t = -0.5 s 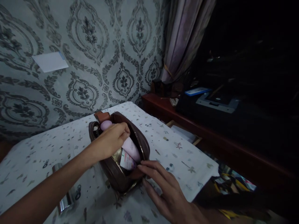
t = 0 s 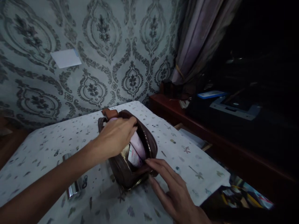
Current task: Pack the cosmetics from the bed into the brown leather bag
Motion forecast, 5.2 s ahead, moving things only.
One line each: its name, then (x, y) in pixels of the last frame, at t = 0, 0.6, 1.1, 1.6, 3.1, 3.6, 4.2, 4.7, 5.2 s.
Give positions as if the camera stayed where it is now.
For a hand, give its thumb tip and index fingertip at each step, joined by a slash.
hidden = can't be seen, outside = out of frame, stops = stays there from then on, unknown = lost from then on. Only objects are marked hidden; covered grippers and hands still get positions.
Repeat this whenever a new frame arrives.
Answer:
silver bottle with red band: (71, 180) (68, 175) (68, 177) hidden (120, 126) (125, 126) (124, 128) (124, 134) (122, 138)
left hand: (133, 126)/(133, 127) (70, 165)/(64, 165) (67, 172)/(67, 169) unknown
right hand: (153, 175)/(146, 161) (149, 178)/(143, 162) (151, 177)/(144, 165) (154, 179)/(147, 165) (154, 178)/(147, 162) (146, 161)/(138, 149) (129, 158)/(120, 146) (142, 161)/(133, 147) (125, 150)/(120, 131)

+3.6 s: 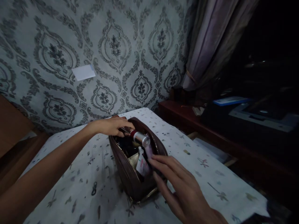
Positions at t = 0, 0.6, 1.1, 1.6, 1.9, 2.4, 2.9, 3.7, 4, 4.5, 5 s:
silver bottle with red band: (135, 134) (133, 137) (134, 143) (131, 147) (134, 149) (131, 144) (133, 144) (132, 145) (134, 148) stops
left hand: (125, 137)/(134, 133) (123, 137)/(134, 133) (120, 136)/(136, 137) (119, 141)/(133, 142) (124, 145)/(138, 145) (120, 128)/(131, 122) (121, 127)/(126, 124) (122, 129)/(126, 128) (125, 132)/(126, 130) (126, 130)/(125, 129) unknown
right hand: (157, 174)/(147, 160) (139, 169)/(130, 155) (152, 173)/(143, 157) (134, 160)/(130, 139) (134, 161)/(132, 142) (139, 161)/(131, 143) (154, 155)/(149, 142) (139, 164)/(137, 148) (137, 162)/(142, 155) (140, 164)/(145, 160) (144, 162)/(140, 153)

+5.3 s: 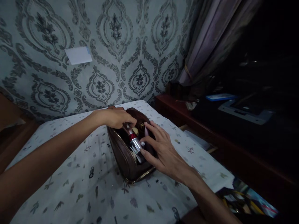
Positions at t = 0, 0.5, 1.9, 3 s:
left hand: (119, 125)/(129, 130) (122, 128)/(135, 132) (113, 115)/(122, 109) (107, 114)/(110, 114)
right hand: (142, 149)/(140, 143) (148, 142)/(142, 139) (151, 133)/(147, 124) (124, 114)/(124, 110)

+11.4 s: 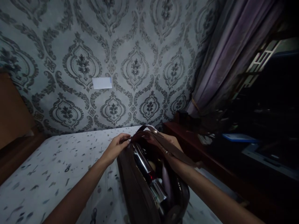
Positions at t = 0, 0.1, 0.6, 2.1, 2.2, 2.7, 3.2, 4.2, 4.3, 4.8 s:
brown leather bag: (152, 180) (152, 180) (149, 177) (152, 175) (152, 174) (159, 185) (156, 188) (155, 192) (155, 192) (152, 189)
left hand: (131, 142)/(131, 137) (131, 142)/(131, 137) (124, 136)/(124, 138) (131, 129)/(130, 133) (134, 129)/(132, 133) (136, 136)/(135, 137) (136, 130)/(133, 135) (137, 132)/(134, 132) (136, 132)/(133, 132) (138, 131)/(135, 132)
right hand: (149, 140)/(145, 136) (150, 142)/(145, 139) (160, 162)/(147, 153) (166, 163)/(154, 156) (166, 163)/(153, 157) (166, 162)/(155, 158) (167, 164)/(155, 155) (170, 172)/(156, 160) (173, 173)/(158, 159) (156, 149)/(148, 138)

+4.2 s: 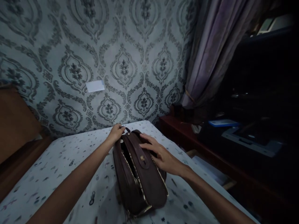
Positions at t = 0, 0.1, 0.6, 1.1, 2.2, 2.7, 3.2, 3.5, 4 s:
left hand: (127, 126)/(125, 127) (126, 126)/(125, 127) (129, 126)/(127, 127) (130, 124)/(128, 127) (121, 140)/(117, 133) (117, 139)/(120, 133) (116, 139)/(121, 135) (116, 139)/(121, 135) (119, 138)/(124, 134)
right hand: (147, 154)/(137, 146) (148, 154)/(138, 146) (140, 138)/(135, 131) (138, 134)/(133, 129) (123, 120)/(129, 130) (120, 122)/(132, 133) (124, 133)/(133, 142) (125, 138)/(138, 148) (129, 146)/(138, 156)

